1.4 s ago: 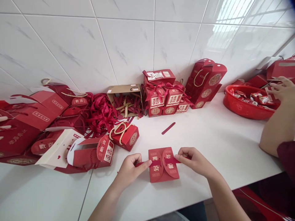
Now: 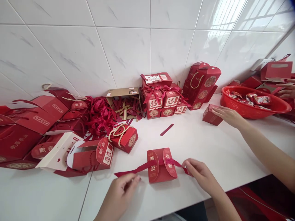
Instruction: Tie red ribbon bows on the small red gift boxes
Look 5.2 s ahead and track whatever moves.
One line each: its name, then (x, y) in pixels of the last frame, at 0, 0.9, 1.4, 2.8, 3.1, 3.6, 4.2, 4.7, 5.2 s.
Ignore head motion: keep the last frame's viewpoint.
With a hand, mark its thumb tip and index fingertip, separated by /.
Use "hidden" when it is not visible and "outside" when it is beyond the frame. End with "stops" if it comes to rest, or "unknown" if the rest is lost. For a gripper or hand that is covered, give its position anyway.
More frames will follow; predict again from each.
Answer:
red satin ribbon: (161, 161) (161, 160) (174, 158) (164, 127) (166, 138) (160, 144) (158, 159) (157, 158) (159, 162)
left hand: (140, 177)/(139, 182) (120, 154)/(123, 148) (142, 132)/(147, 127) (164, 130)/(158, 109) (171, 140)/(159, 109) (155, 137)/(157, 126) (111, 164)/(112, 155) (144, 163)/(141, 159) (149, 163)/(138, 171)
right hand: (183, 161)/(185, 170) (200, 149)/(200, 145) (184, 133)/(181, 133) (173, 132)/(169, 129) (172, 138)/(166, 145) (176, 142)/(164, 146) (205, 155)/(204, 160) (177, 150)/(173, 157) (167, 159)/(177, 168)

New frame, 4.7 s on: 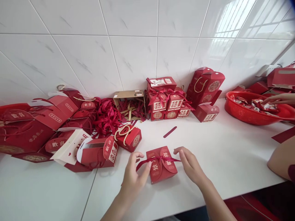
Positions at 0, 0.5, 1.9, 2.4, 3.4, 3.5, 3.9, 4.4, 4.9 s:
small red gift box with rounded flaps: (161, 164) (162, 165) (167, 168) (161, 167) stops
red satin ribbon: (160, 158) (162, 162) (172, 164) (167, 162) (172, 168) (169, 157) (165, 158) (162, 160) (161, 159)
left hand: (148, 162)/(145, 158) (153, 162)/(142, 169) (163, 158)/(166, 156) (152, 158)/(150, 154) (182, 151)/(185, 158) (177, 142)/(181, 151) (160, 156)/(161, 156) (158, 160)/(159, 162) (154, 161)/(159, 159)
right hand: (179, 152)/(176, 158) (170, 160)/(179, 169) (174, 169)/(171, 166) (168, 159)/(165, 163) (163, 164)/(165, 171) (164, 161)/(169, 173) (165, 159)/(164, 170) (165, 158)/(172, 162) (163, 164)/(159, 160)

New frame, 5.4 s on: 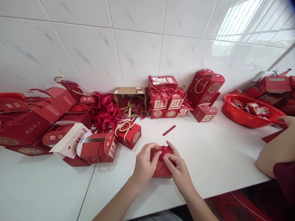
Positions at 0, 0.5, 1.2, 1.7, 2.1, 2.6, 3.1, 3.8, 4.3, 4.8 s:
red satin ribbon: (163, 152) (165, 155) (162, 164) (162, 164) (161, 164) (161, 164) (161, 162) (157, 163) (161, 166) (162, 165)
left hand: (157, 152)/(159, 150) (159, 156)/(160, 156) (157, 160)/(162, 157) (159, 161)/(158, 152) (157, 160)/(154, 148) (156, 159)/(153, 150) (157, 159)/(160, 156) (153, 157)/(156, 159) (158, 166)/(155, 165) (160, 157)/(153, 161)
right hand: (164, 157)/(159, 160) (170, 158)/(164, 159) (179, 171)/(170, 170) (170, 159)/(158, 151) (166, 158)/(155, 154) (166, 160)/(158, 160) (166, 160)/(160, 159) (168, 166)/(155, 170) (170, 167)/(158, 175) (167, 170)/(158, 177)

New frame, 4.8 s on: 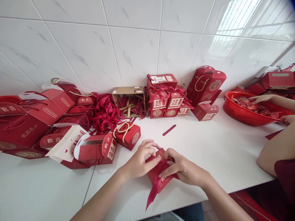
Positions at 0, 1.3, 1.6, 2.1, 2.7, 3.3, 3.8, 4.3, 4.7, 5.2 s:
small red gift box with rounded flaps: (160, 170) (161, 170) (159, 167) (159, 169) (156, 168) (154, 171) (154, 172) (154, 172) (154, 172) (189, 130)
red satin ribbon: (162, 167) (163, 163) (162, 163) (161, 165) (158, 163) (153, 165) (153, 167) (154, 165) (152, 167) (190, 121)
left hand: (159, 159)/(152, 163) (163, 164)/(162, 161) (164, 164)/(161, 157) (161, 163)/(159, 164) (157, 161)/(154, 163) (152, 154)/(149, 163) (154, 149)/(149, 161) (151, 145)/(148, 160) (145, 141)/(147, 154) (149, 142)/(149, 144)
right hand: (167, 172)/(158, 180) (172, 159)/(168, 151) (169, 158)/(171, 162) (169, 161)/(170, 166) (169, 159)/(170, 165) (156, 160)/(155, 160) (156, 165)/(157, 168) (155, 160)/(154, 164) (155, 167)/(153, 167) (193, 119)/(192, 122)

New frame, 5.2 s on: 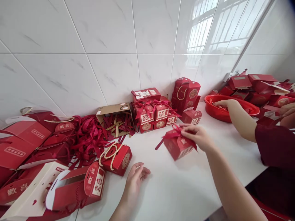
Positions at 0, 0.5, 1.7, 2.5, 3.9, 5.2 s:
small red gift box with rounded flaps: (179, 144) (178, 107) (172, 110) stops
red satin ribbon: (178, 133) (178, 97) (172, 103) stops
small red gift box with gold rope handles: (117, 159) (117, 159) (117, 159) (117, 159) (147, 169) (145, 171)
left hand: (141, 164)/(143, 165) (146, 165)/(143, 165) (147, 167)/(145, 167) (148, 169)/(147, 168) (130, 167)/(132, 167) (103, 149)/(103, 145)
right hand: (180, 131)/(181, 134) (180, 95)/(180, 95) (164, 117)/(176, 108) (144, 131)/(140, 125) (162, 147)/(163, 153) (175, 151)/(177, 158)

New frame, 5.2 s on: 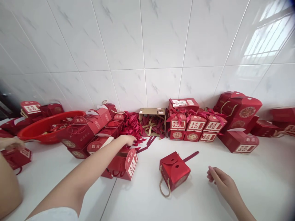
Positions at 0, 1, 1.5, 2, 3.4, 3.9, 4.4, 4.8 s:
red satin ribbon: (137, 142) (149, 143) (143, 147) (169, 192) (166, 204) (185, 220) (185, 217) (185, 215)
left hand: (140, 139)/(140, 136) (150, 132)/(151, 134) (138, 124)/(137, 126) (171, 190)/(163, 212) unknown
right hand: (209, 168)/(209, 178) (154, 141)/(155, 134) (152, 148)/(154, 160) (168, 197)/(171, 191) (215, 167)/(214, 171) (215, 166)/(222, 186) unknown

